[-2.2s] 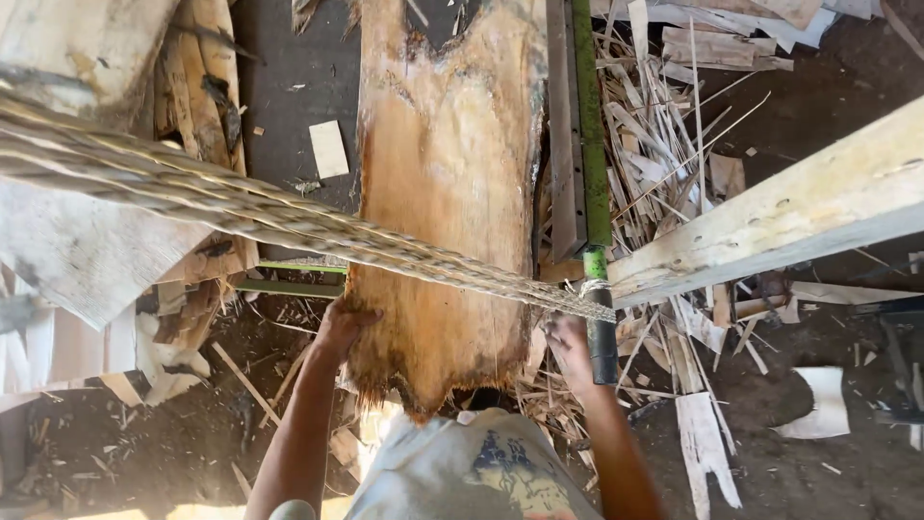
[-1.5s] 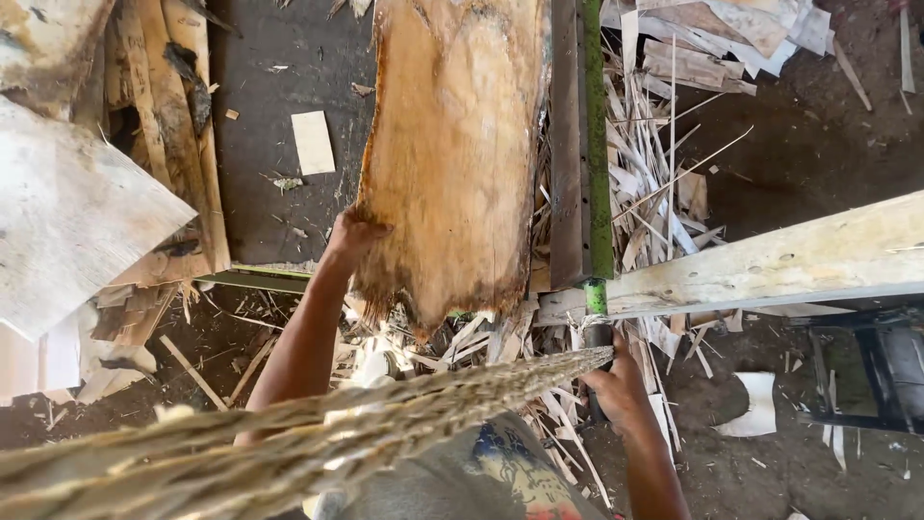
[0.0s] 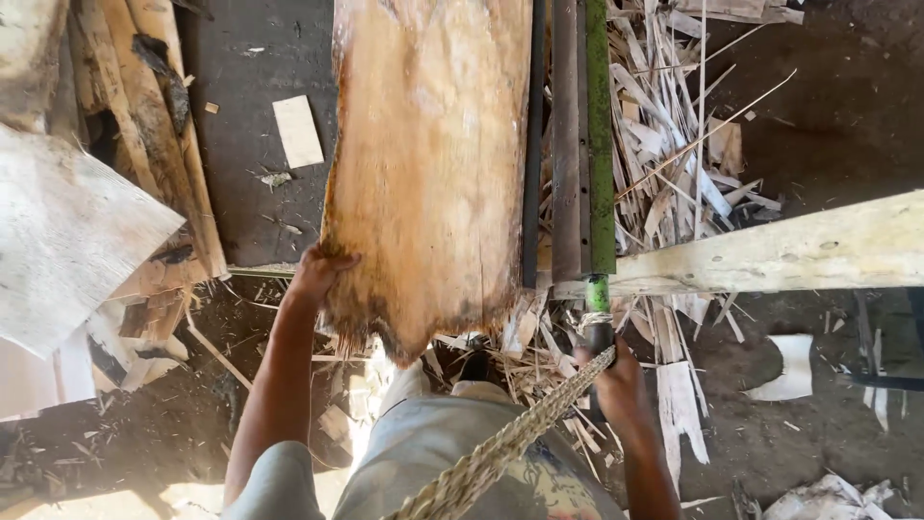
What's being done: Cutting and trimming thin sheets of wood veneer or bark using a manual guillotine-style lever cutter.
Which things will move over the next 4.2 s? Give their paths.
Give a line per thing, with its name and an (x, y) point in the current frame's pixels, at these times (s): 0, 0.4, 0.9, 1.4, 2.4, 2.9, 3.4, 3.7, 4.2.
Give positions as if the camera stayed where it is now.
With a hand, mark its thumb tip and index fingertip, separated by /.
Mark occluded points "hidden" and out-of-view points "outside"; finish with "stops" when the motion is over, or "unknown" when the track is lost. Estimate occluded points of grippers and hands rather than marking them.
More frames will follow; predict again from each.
large tan veneer sheet: (427, 162) (423, 170) (433, 145) (422, 139) (437, 147) (441, 139) (448, 156) (444, 166) (448, 155)
green cutter lever with blade: (589, 173) (586, 174) (586, 174) (586, 174) (596, 164) (578, 156) (573, 168) (562, 184) (587, 169)
braided rope: (498, 448) (464, 493) (464, 493) (464, 493) (522, 442) (540, 441) (525, 443) (461, 447) (538, 429)
left hand: (355, 256)/(349, 249) (339, 294)/(339, 285) (387, 283)/(390, 274) (321, 232)/(382, 225) (371, 224)/(367, 186) (383, 206)/(374, 179) (391, 205)/(381, 175) (386, 211)/(374, 181) (389, 159)/(383, 157)
right hand: (579, 358)/(591, 345) (505, 328)/(523, 313) (466, 286)/(484, 268) (326, 298)/(342, 248) (586, 370)/(599, 328) (574, 366)/(595, 328) (567, 360)/(591, 328) (546, 351)/(567, 332) (571, 359)/(597, 338)

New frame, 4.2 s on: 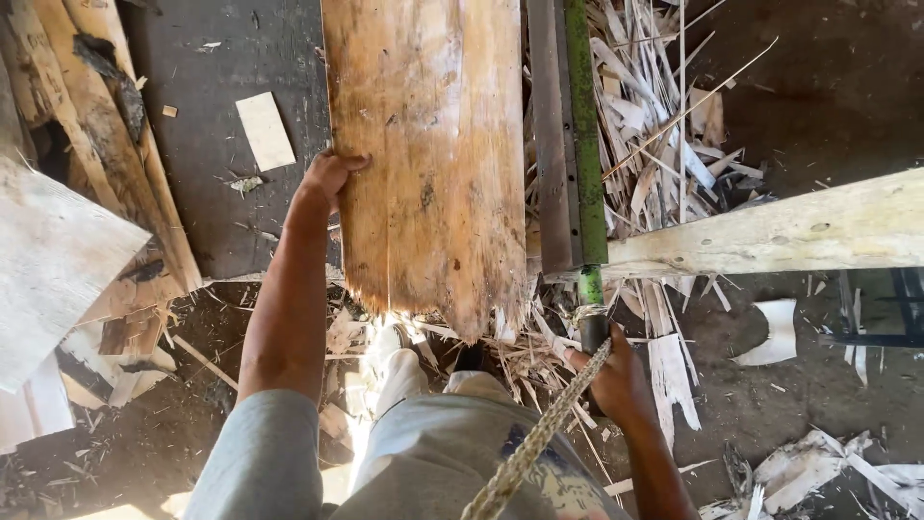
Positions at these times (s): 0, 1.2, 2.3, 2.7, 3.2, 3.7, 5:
large tan veneer sheet: (429, 147) (328, 200) (336, 207) (318, 186) (312, 175) (338, 203) (256, 145)
green cutter lever with blade: (577, 166) (565, 191) (565, 191) (565, 191) (565, 191) (565, 191) (558, 195)
long thin veneer offcut: hidden (452, 219) (448, 213) (437, 215) (541, 328) hidden hidden
left hand: (368, 157)/(361, 153) (269, 252)/(256, 240) (349, 226)/(306, 195) (432, 214)/(408, 183) (429, 206)/(401, 174) (281, 223)/(229, 214) (316, 201)/(320, 209)
right hand: (569, 353)/(594, 328) (540, 326)/(548, 313) (465, 274)/(478, 256) (455, 260)/(461, 261) (567, 429)/(561, 409) (540, 418)/(533, 403) (574, 366)/(590, 317)

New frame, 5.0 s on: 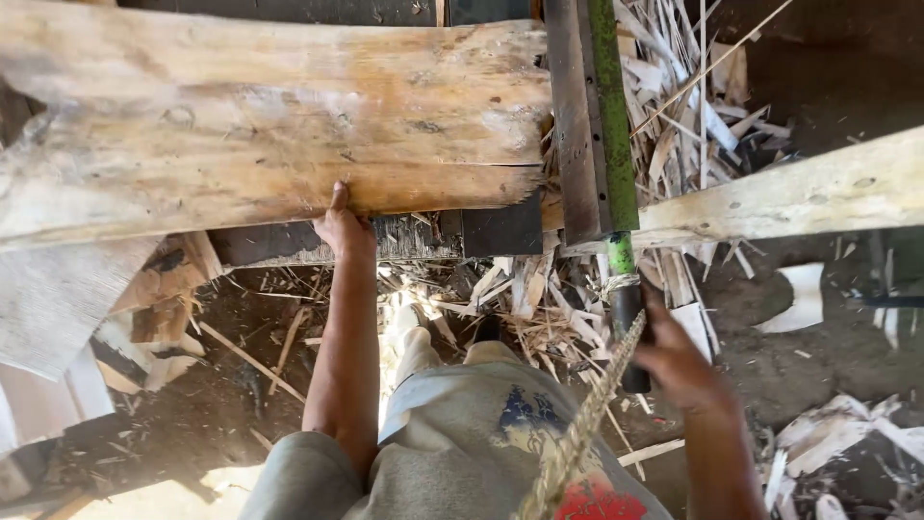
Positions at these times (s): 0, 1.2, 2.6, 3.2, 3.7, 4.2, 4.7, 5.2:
large tan veneer sheet: (274, 127) (268, 84) (269, 131) (266, 220) (271, 271) (258, 208) (351, 218) (357, 215)
green cutter lever with blade: (601, 152) (573, 114) (579, 148) (491, 165) stops
braided rope: (585, 419) (412, 391) (423, 428) (16, 438) stops
left hand: (337, 182)/(341, 190) (357, 162)/(353, 165) (341, 173)/(349, 164) (297, 280)/(303, 279) (263, 308)/(256, 299) (150, 51)/(171, 53) (322, 324)/(306, 306) (335, 300)/(334, 284)
right hand: (612, 335)/(625, 285) (567, 308)/(582, 288) (566, 302)/(582, 286) (585, 322)/(589, 303) (498, 326)/(496, 275) (410, 332)/(413, 327) (449, 327)/(445, 323) (499, 292)/(501, 290)

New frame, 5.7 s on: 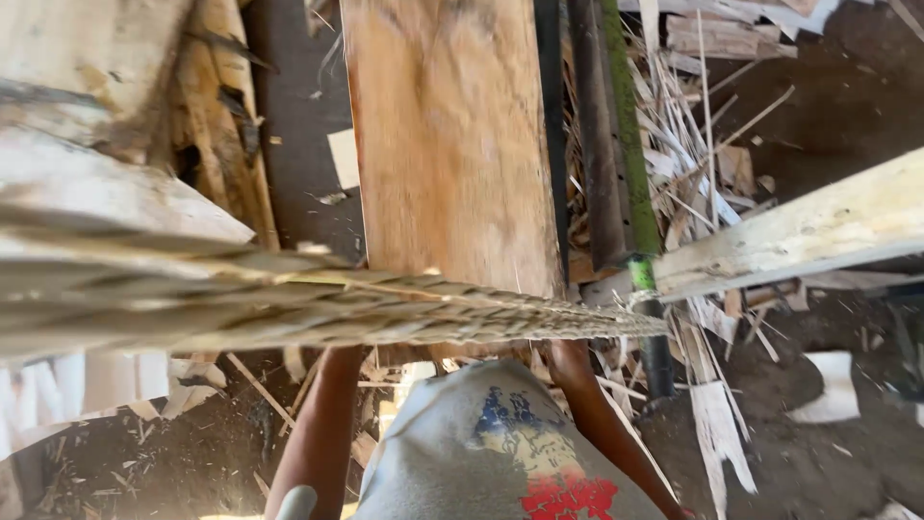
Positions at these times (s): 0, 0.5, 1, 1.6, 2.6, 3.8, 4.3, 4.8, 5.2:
large tan veneer sheet: (450, 166) (482, 183) (487, 155) (493, 170) (463, 181) (329, 202) outside hidden hidden
green cutter lever with blade: (625, 166) (629, 178) (627, 162) (606, 187) (618, 193) (589, 105) stops
braided rope: (318, 300) (389, 420) (606, 434) (552, 441) (527, 433) hidden hidden hidden hidden
left hand: (393, 291)/(390, 274) (417, 279)/(411, 257) (425, 232)/(422, 213) (429, 231)/(424, 212) (396, 244)/(393, 229) (311, 335)/(310, 324) outside outside (227, 325)/(209, 300)
right hand: (552, 332)/(554, 318) (655, 342)/(641, 318) (639, 350)/(653, 312) (602, 350)/(617, 327) (630, 339)/(629, 326) (489, 331)/(485, 320) (180, 389)/(167, 366) outside/(57, 515) (322, 358)/(322, 343)

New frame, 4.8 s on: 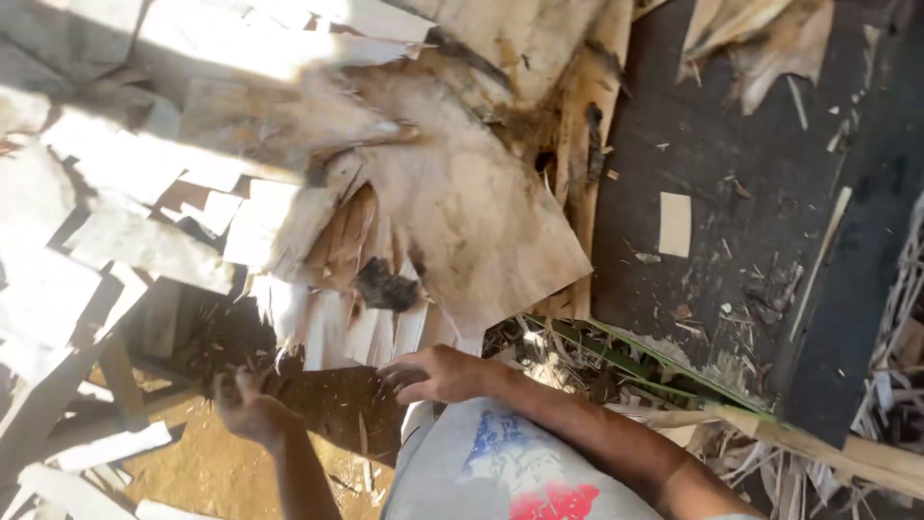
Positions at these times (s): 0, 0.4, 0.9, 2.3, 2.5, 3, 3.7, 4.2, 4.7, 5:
small veneer piece with pointed end: (729, 22) (729, 22) (729, 22) (872, 59) (890, 54) (870, 102) (781, 200) (840, 173) (898, 174) (838, 273)
narrow veneer strip: hidden hidden hidden (817, 111) (823, 109) (792, 156) (730, 252) (714, 226) stops
wide notched veneer piece: (787, 43) (787, 43) (787, 43) (878, 94) (879, 99) (816, 165) (730, 270) (679, 223) stops
left hand: (243, 372)/(222, 368) (563, 289)/(561, 259) (696, 214)/(687, 185) (731, 122)/(719, 114) (733, 124)/(727, 113) (679, 214)/(681, 205) (621, 297)/(609, 293) (704, 264)/(692, 240) (732, 274)/(719, 252) (699, 304)/(697, 295)
right hand: (403, 403)/(386, 370) (581, 355)/(576, 338) (709, 288)/(705, 284) (741, 169)/(795, 161) (744, 172)/(794, 168) (726, 219)/(750, 213) (693, 322)/(713, 313) (684, 278)/(680, 276) (704, 300)/(720, 288) (734, 343)/(735, 340)

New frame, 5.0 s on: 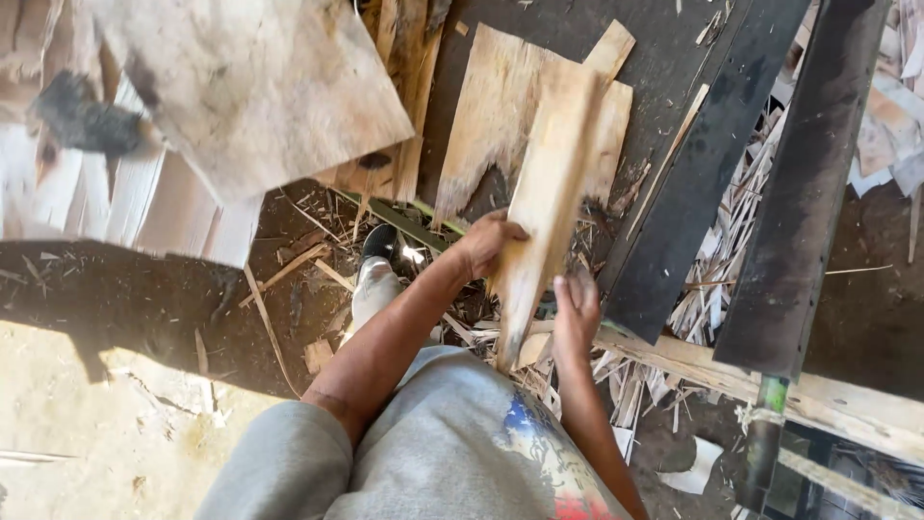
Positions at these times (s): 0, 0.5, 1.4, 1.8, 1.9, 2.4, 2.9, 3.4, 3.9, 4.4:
green cutter lever with blade: (808, 224) (808, 224) (808, 224) (825, 335) (808, 328) (841, 352) (746, 320) (789, 345) (821, 336) (797, 330)
braided rope: hidden hidden (411, 373) (606, 494) (588, 484) outside (436, 418) (427, 417) (589, 490) (584, 498)
small veneer piece with pointed end: (549, 195) (580, 251) (636, 272) (659, 244) (663, 239) (665, 238) (668, 234) (618, 198) (593, 212) (627, 227)
left hand: (525, 231)/(529, 220) (553, 286)/(545, 277) (598, 307)/(594, 287) (619, 271)/(617, 253) (623, 267)/(619, 250) (617, 268)/(620, 251) (625, 272)/(619, 246) (644, 246)/(625, 232) (536, 189)/(496, 167) (589, 198)/(562, 173)
right hand: (557, 277)/(564, 272) (564, 312)/(573, 313) (658, 391)/(637, 364) (691, 449)/(712, 427) (675, 442)/(701, 425) (716, 458)/(735, 436) (636, 423)/(655, 404) (671, 443)/(687, 424) (692, 440)/(709, 427) (669, 437)/(689, 422)

